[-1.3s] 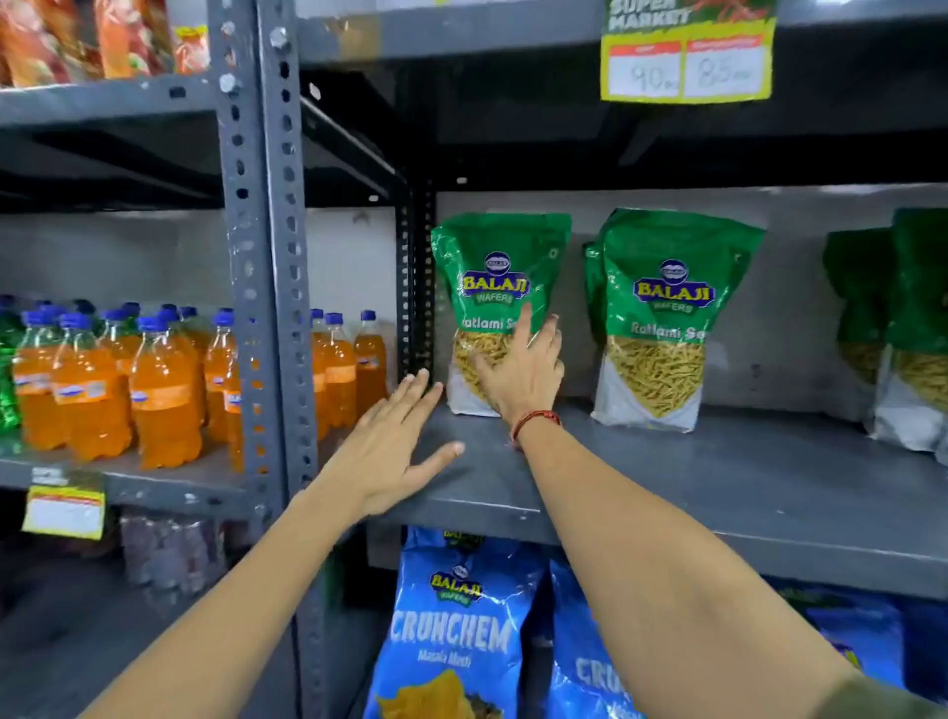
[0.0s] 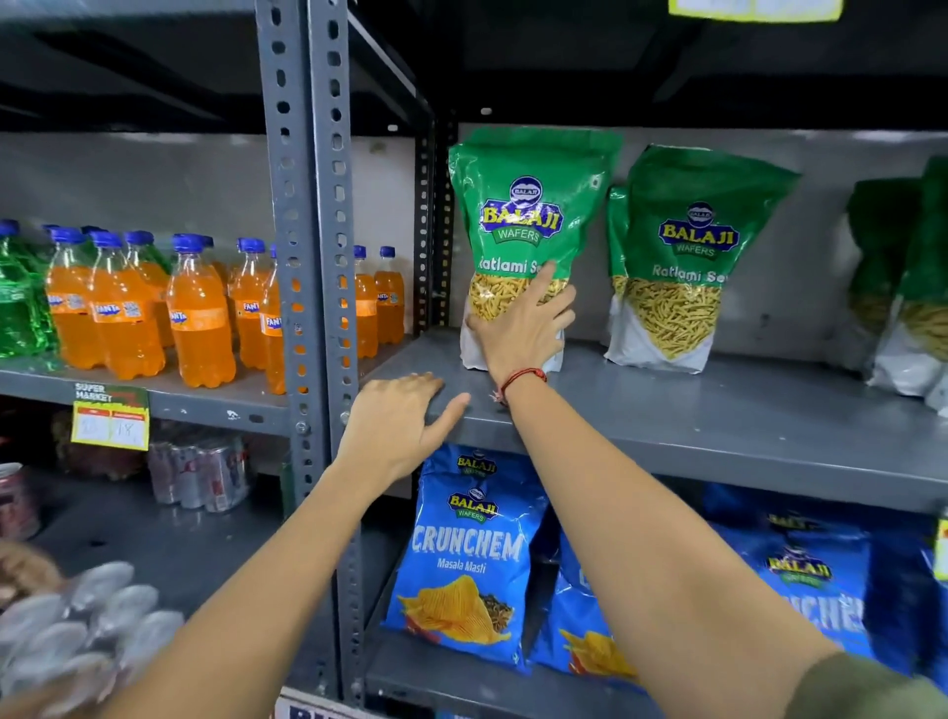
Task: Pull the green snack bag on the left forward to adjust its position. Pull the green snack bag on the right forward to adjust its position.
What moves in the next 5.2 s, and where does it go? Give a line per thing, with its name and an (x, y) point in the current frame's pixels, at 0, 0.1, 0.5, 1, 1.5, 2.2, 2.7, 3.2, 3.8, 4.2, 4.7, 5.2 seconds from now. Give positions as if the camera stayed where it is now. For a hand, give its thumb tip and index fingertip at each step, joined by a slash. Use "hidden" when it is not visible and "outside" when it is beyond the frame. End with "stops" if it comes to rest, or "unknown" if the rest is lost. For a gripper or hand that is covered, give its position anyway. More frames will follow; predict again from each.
green Balaji Ratlami Sev bag: (686, 258) (686, 258) (686, 258) (686, 258) (686, 258) (693, 256) (694, 254) (722, 255) (762, 266) (810, 263) (786, 259) (771, 258)
left hand: (467, 396)/(435, 403) (467, 408)/(432, 401) (452, 407)/(427, 397) (445, 398)/(425, 400) (533, 399)/(518, 384) (670, 420)/(619, 431) (678, 417)/(623, 426) (707, 449)/(626, 428) (704, 460)/(616, 435) (707, 464)/(625, 444) (712, 463)/(627, 440) (710, 461)/(623, 428)
right hand: (470, 309)/(554, 267) (468, 313)/(556, 268) (453, 321)/(556, 273) (448, 331)/(559, 274) (638, 287)/(708, 271) (638, 326)/(729, 289) (641, 318)/(732, 280) (663, 327)/(768, 284) (690, 358)/(822, 296) (724, 378)/(877, 303) (746, 378)/(793, 331) (733, 366)/(791, 322)

